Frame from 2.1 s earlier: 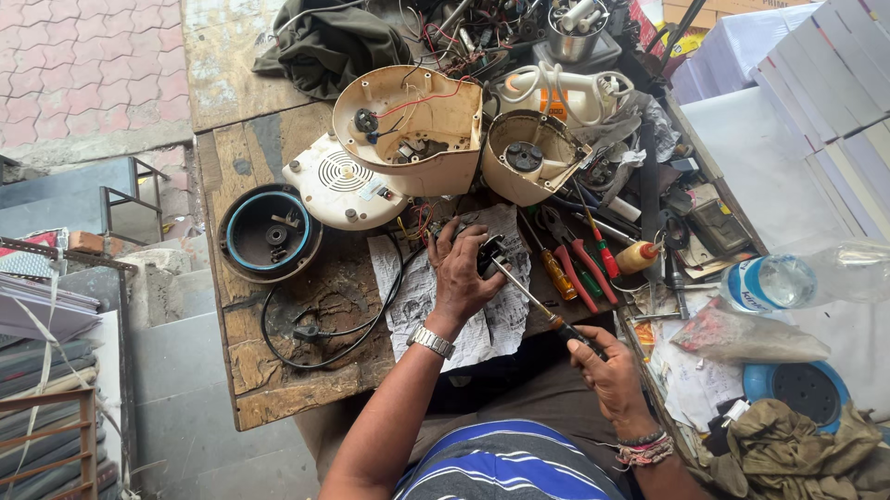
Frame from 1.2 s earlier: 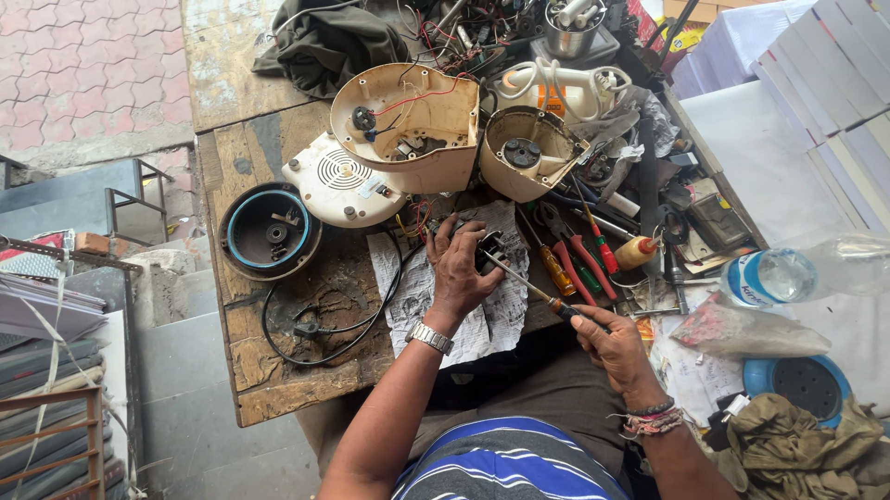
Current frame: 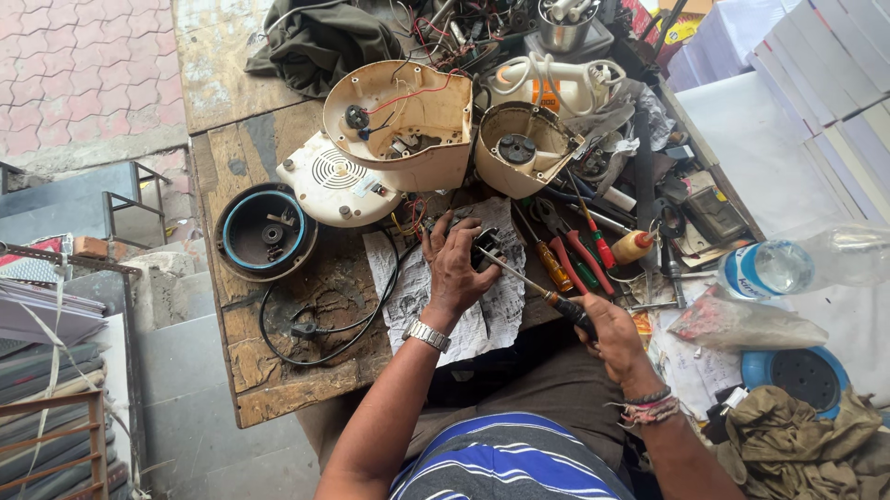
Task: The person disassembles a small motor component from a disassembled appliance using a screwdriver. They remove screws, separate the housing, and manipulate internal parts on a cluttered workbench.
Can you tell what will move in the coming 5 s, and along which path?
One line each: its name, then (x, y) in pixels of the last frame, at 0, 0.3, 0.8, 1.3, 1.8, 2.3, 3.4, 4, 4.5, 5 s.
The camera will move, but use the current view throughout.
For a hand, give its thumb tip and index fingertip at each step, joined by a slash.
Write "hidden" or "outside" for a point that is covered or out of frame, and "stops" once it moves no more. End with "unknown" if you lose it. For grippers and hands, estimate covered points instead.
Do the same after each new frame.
right hand: (589, 298)/(568, 305) (567, 325)/(571, 301) (552, 321)/(561, 298) (548, 329)/(558, 300) (551, 320)/(558, 295) (549, 321)/(555, 298) (563, 311)/(554, 323) (548, 322)/(558, 293) (546, 321)/(560, 295) (556, 311)/(542, 314)

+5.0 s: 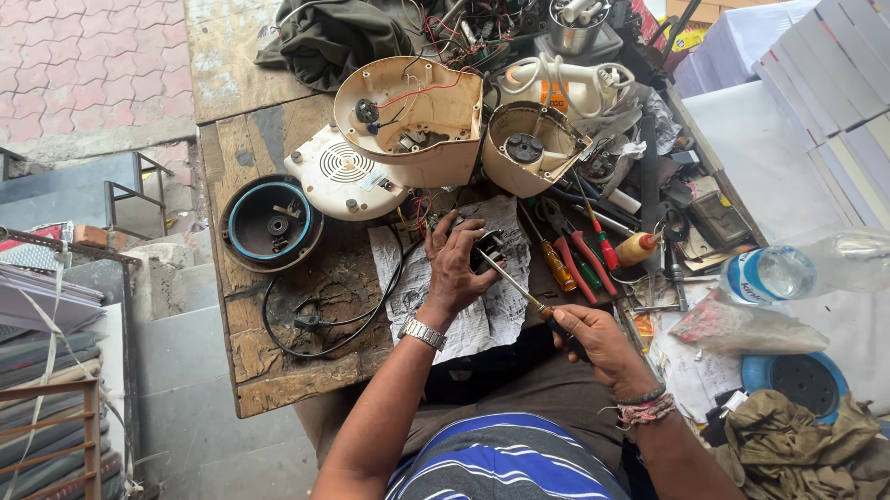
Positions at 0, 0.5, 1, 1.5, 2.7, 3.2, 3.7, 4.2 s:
right hand: (560, 312)/(546, 315) (548, 313)/(540, 301) (558, 327)/(550, 310) (562, 317)/(550, 308) (553, 324)/(573, 291) (545, 327)/(566, 307) (544, 324)/(560, 301) (550, 320)/(540, 304)

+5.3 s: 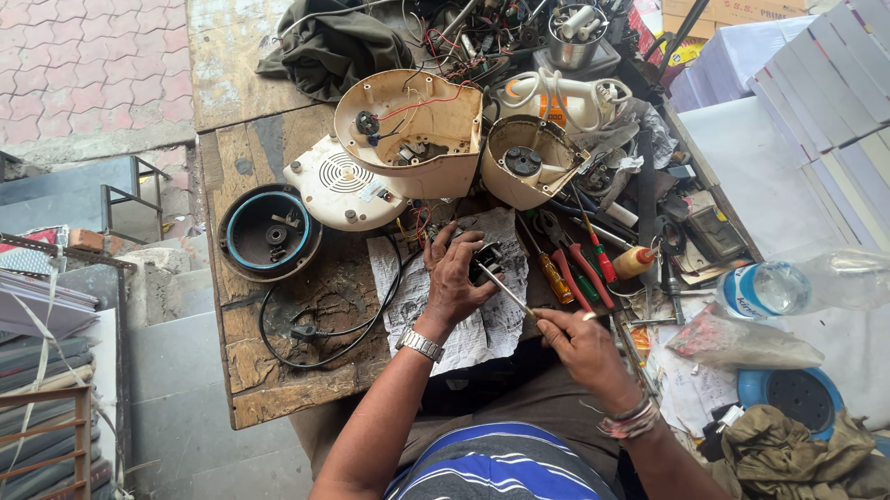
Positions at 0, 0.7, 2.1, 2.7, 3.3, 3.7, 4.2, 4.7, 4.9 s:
long screwdriver with black handle: (528, 311) (531, 313) (532, 354) (525, 349) (547, 330) (540, 325) (538, 308) stops
small dark electric motor with wires: (474, 256) (474, 258) (432, 269) (449, 263) (461, 277) (478, 254) stops
left hand: (499, 279)/(483, 249) (500, 280)/(483, 251) (451, 278)/(444, 286) (441, 248)/(424, 255) (481, 298)/(464, 263) (496, 272)/(485, 238) stops
right hand: (539, 324)/(536, 308) (526, 329)/(532, 308) (531, 385)/(531, 354) (525, 377)/(525, 349) (557, 355)/(556, 330) (552, 346)/(548, 333) (545, 333)/(553, 309) (543, 328)/(542, 302) (561, 316)/(540, 309)

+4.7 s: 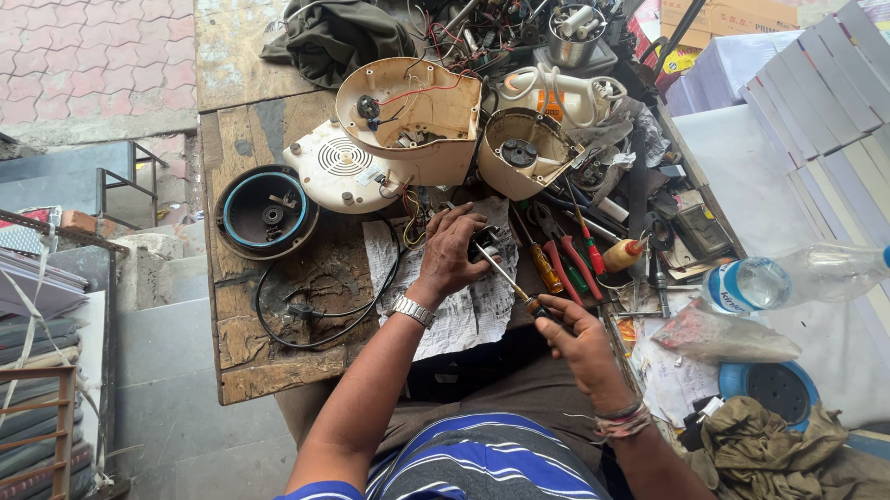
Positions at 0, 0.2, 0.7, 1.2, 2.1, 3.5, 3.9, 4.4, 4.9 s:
long screwdriver with black handle: (527, 299) (528, 301) (528, 303) (523, 299) (527, 290) (547, 299) (539, 303) (546, 297) (541, 305)
left hand: (496, 258)/(482, 230) (496, 259)/(482, 230) (493, 259)/(483, 229) (496, 256)/(484, 227) (490, 259)/(484, 228) (503, 267)/(512, 249) stops
right hand: (536, 318)/(536, 294) (554, 307)/(534, 301) (534, 309)/(521, 322) (539, 310)/(526, 311) (527, 316)/(529, 300) (541, 310)/(546, 285) (547, 311)/(535, 310) (549, 319)/(557, 294) (577, 321)/(576, 308)

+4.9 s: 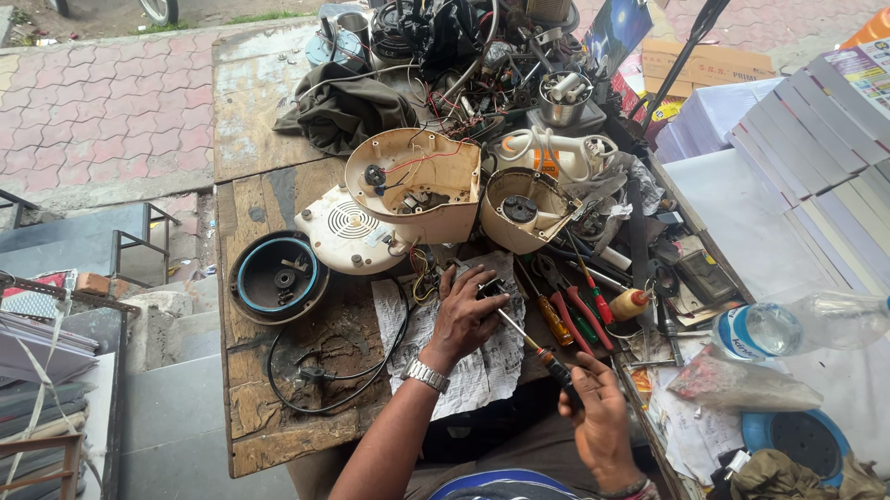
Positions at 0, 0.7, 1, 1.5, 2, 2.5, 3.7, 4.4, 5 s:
right hand: (579, 370)/(578, 356) (593, 376)/(569, 359) (588, 372)/(582, 360) (611, 356)/(578, 348) (592, 360)/(586, 344) (580, 373)/(591, 348) (589, 372)/(596, 355) (583, 367)/(591, 343) (605, 367)/(593, 353)

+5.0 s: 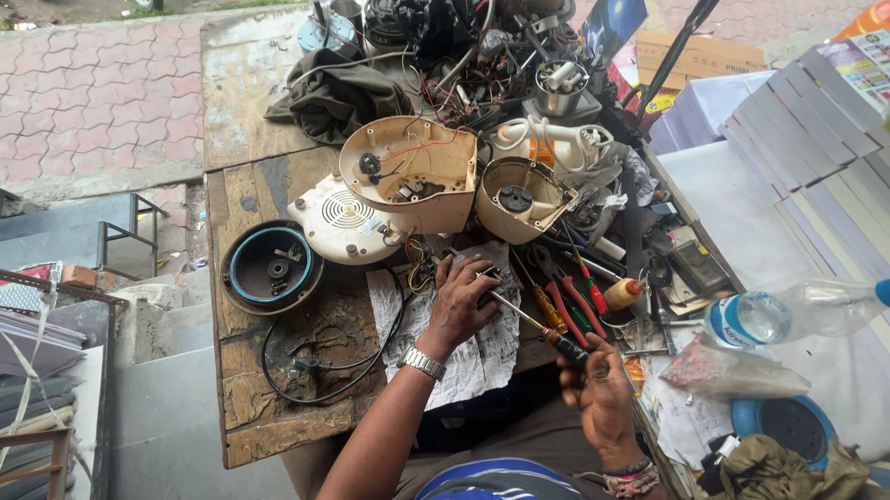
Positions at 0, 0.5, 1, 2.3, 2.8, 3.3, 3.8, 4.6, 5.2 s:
right hand: (602, 360)/(590, 346) (604, 347)/(574, 343) (589, 356)/(588, 335) (587, 356)/(588, 337) (582, 366)/(595, 338) (593, 364)/(592, 346) (600, 355)/(577, 340) (616, 348)/(589, 326) (582, 358)/(585, 338)

